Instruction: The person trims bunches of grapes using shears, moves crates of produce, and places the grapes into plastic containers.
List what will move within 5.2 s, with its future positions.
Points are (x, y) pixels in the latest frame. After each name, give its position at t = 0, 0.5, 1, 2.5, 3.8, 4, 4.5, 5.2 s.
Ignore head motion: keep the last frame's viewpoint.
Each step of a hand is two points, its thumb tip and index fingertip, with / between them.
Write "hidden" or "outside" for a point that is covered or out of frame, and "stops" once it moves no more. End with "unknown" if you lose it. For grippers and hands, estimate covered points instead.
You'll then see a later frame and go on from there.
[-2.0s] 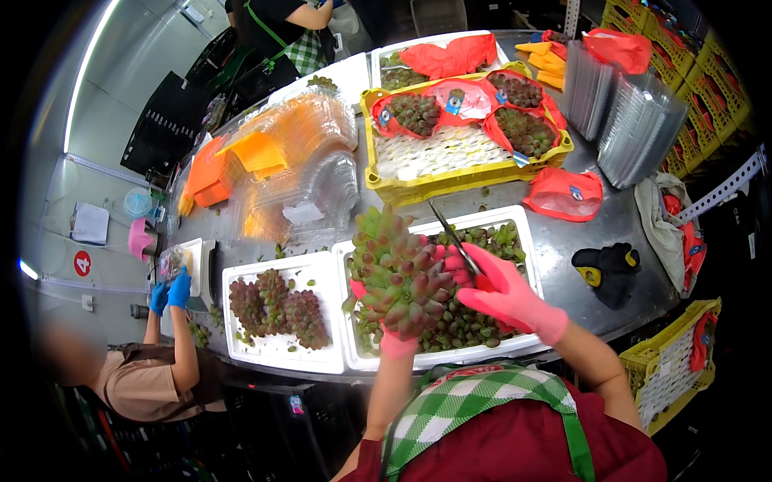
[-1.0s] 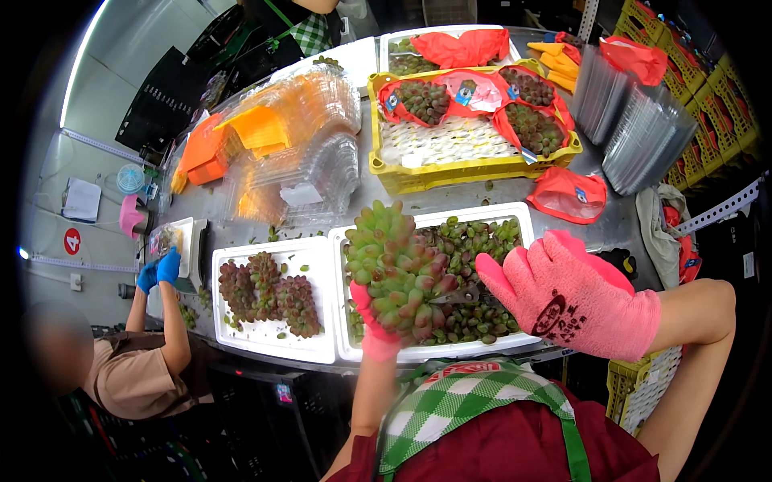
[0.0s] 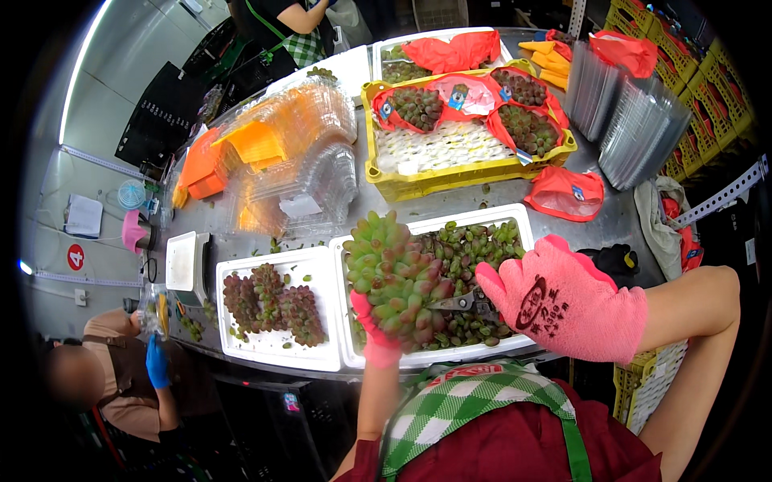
green and red grape bunch: (396, 278) (404, 284) (439, 299) (415, 291) (440, 276) (444, 276) (446, 274) (471, 319)
red-handled metal shears: (467, 302) (489, 269) (425, 269) (472, 289) (429, 335) (438, 347) (433, 345) (417, 287)
left hand: (364, 281)/(403, 249) (373, 284)/(408, 243) (406, 302)/(411, 270) (409, 313)/(381, 261) (422, 314)/(433, 282) (434, 314)/(435, 282) (435, 312)/(442, 276) (444, 301)/(463, 279)
right hand: (531, 292)/(497, 266) (521, 300)/(513, 250) (452, 298)/(447, 256) (523, 296)/(519, 266) (465, 319)/(430, 301) (462, 324)/(437, 320) (458, 317)/(442, 312) (456, 284)/(425, 261)

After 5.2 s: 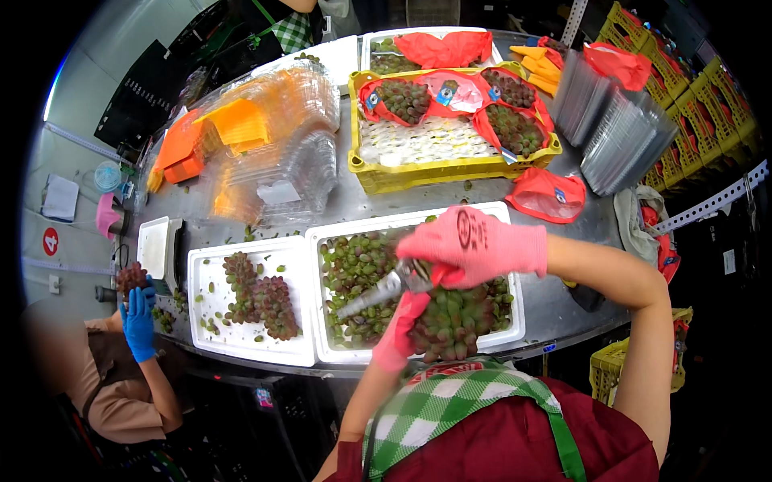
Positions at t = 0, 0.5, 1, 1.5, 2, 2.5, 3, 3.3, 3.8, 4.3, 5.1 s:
green and red grape bunch: (450, 316) (422, 294) (416, 292) (415, 291) (414, 293) (420, 307) (414, 301) (400, 310) (410, 312) (414, 312) (421, 311)
red-handled metal shears: (399, 281) (468, 281) (462, 288) (457, 289) (469, 271) (421, 256) (443, 240) (467, 285) (445, 291) (452, 283) (430, 271)
left hand: (424, 296)/(441, 275) (381, 298)/(427, 269) (382, 297)/(401, 267) (384, 295)/(396, 264) (375, 295)/(416, 265) (402, 312)/(393, 266) (403, 305)/(400, 265) (397, 310)/(420, 283) (399, 306)/(406, 273) unknown
right hand: (438, 279)/(408, 255) (496, 292)/(482, 251) (505, 289)/(484, 261) (506, 287)/(479, 261) (493, 296)/(486, 260) (434, 288)/(433, 240) (450, 282)/(439, 245) (511, 271)/(488, 249) (500, 270)/(473, 249) (506, 265)/(498, 252) (443, 302)/(436, 261)

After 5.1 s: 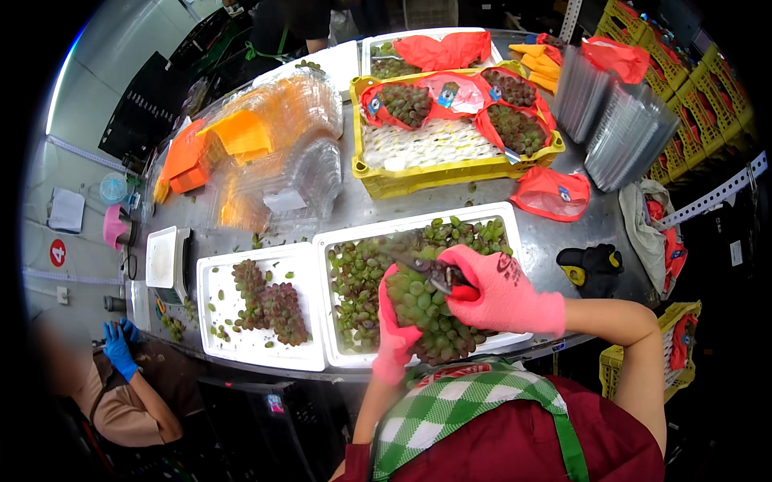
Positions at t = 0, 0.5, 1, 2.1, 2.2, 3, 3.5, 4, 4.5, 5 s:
green and red grape bunch: (429, 313) (414, 308) (425, 290) (420, 299) (421, 299) (423, 297) (422, 298) (429, 305) (436, 311) (416, 301)
red-handled metal shears: (437, 274) (484, 278) (419, 323) (469, 292) (467, 291) (458, 286) (458, 286) (418, 284) (405, 285) (464, 294)
left hand: (429, 322)/(398, 264) (410, 317)/(394, 266) (409, 319)/(412, 285) (395, 305)/(409, 271) (399, 305)/(403, 271) (406, 305)/(389, 270) (401, 306)/(393, 270) (409, 310)/(386, 275) (417, 319)/(400, 279) (385, 314)/(411, 274)
right hand: (450, 304)/(443, 264) (520, 289)/(498, 251) (457, 321)/(428, 293) (498, 309)/(503, 277) (497, 306)/(502, 277) (511, 288)/(502, 275) (504, 285)/(495, 270) (444, 316)/(432, 270) (441, 305)/(427, 268) (509, 288)/(498, 271)

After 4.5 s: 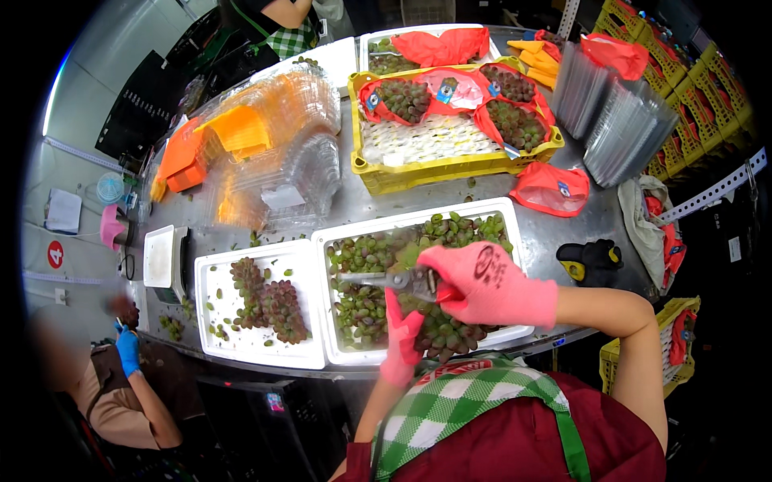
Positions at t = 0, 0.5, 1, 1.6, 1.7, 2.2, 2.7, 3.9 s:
green and red grape bunch: (437, 307) (417, 297) (428, 305) (432, 306) (432, 305) (409, 295) stops
red-handled metal shears: (407, 281) (466, 289) (447, 287) (449, 290) (453, 288) (482, 296) (472, 296) (473, 289)
left hand: (418, 316)/(400, 275) (386, 311)/(412, 270) (403, 310)/(407, 263) (406, 314)/(415, 257) (405, 311)/(415, 258) (380, 309)/(401, 267) (418, 322)/(369, 267) (398, 319)/(373, 277)
right hand: (443, 300)/(428, 263) (511, 283)/(501, 266) (504, 261)/(481, 246) (501, 271)/(505, 263) (504, 268)/(507, 261) (517, 302)/(516, 279) (528, 294)/(504, 271) (505, 306)/(492, 262)

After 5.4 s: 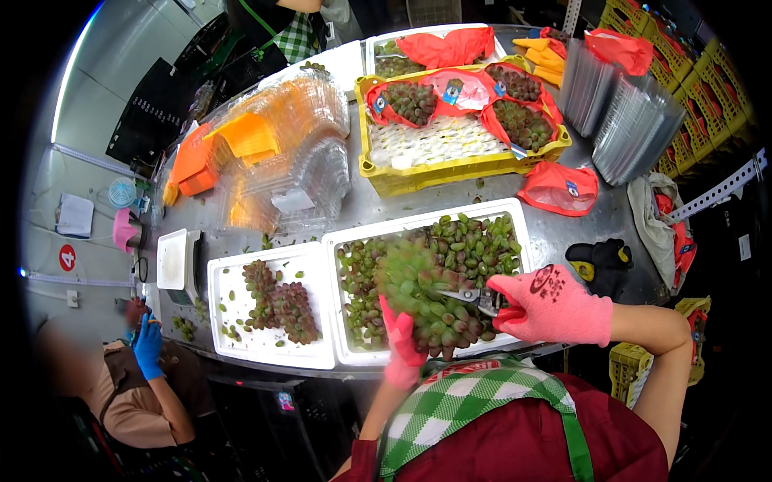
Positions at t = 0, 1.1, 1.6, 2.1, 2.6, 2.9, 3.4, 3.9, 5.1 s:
green and red grape bunch: (425, 298) (417, 292) (436, 285) (402, 281) (415, 275) (420, 276) (424, 271) (398, 262) (396, 280)
red-handled metal shears: (478, 298) (499, 279) (481, 260) (457, 265) (475, 260) (487, 259) (479, 251) (470, 260) (468, 255)
left hand: (398, 316)/(405, 273) (369, 294)/(429, 260) (382, 276)/(394, 244) (371, 267)/(427, 241) (381, 273)/(383, 246) (381, 277)/(377, 255) (350, 286)/(353, 247) (353, 272)/(382, 236) (351, 301)/(381, 257)
right hand: (500, 322)/(504, 293) (489, 310)/(485, 273) (481, 278)/(460, 264) (455, 286)/(444, 273) (459, 292)/(468, 251) (465, 287)/(475, 249) (482, 284)/(461, 265) (464, 284)/(454, 258) (450, 292)/(453, 233)

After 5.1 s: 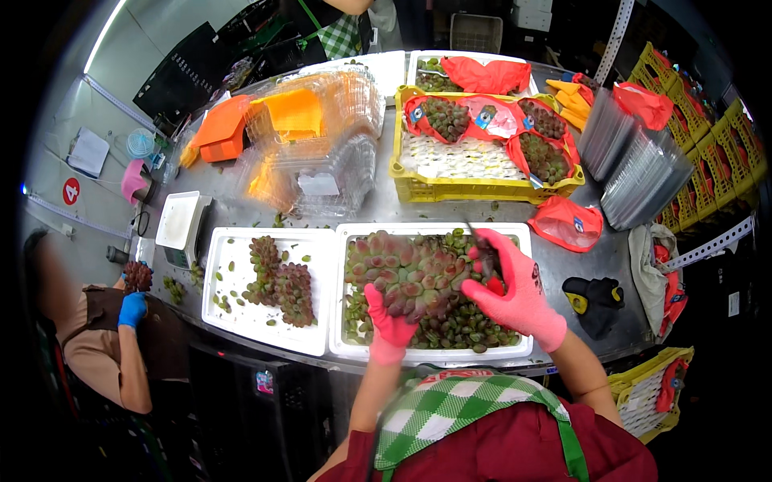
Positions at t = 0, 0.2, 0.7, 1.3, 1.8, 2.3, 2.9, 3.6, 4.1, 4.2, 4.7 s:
green and red grape bunch: (408, 275) (401, 265) (412, 273) (390, 274) (395, 276) (402, 277) (388, 282) (393, 282) (389, 279) (389, 280) (401, 287)
red-handled metal shears: (484, 258) (418, 274) (474, 267) (485, 292) (473, 291) (466, 290) (473, 296) (466, 296) (480, 284) (477, 289) (475, 281)
left hand: (362, 286)/(396, 252) (373, 281)/(398, 256) (370, 281)/(401, 261) (355, 292)/(371, 260) (377, 297)/(374, 265) (370, 293)/(374, 263) (334, 297)/(374, 261) (344, 293)/(380, 261) (345, 286)/(387, 259) (344, 288)/(388, 259) (355, 288)/(385, 257)
right hand: (462, 289)/(474, 236) (442, 304)/(434, 255) (463, 294)/(461, 256) (516, 314)/(506, 279) (519, 313)/(507, 286) (535, 317)/(513, 296) (498, 316)/(508, 293) (492, 316)/(498, 293) (507, 306)/(509, 275) (506, 311)/(507, 279) (520, 274)/(503, 254)

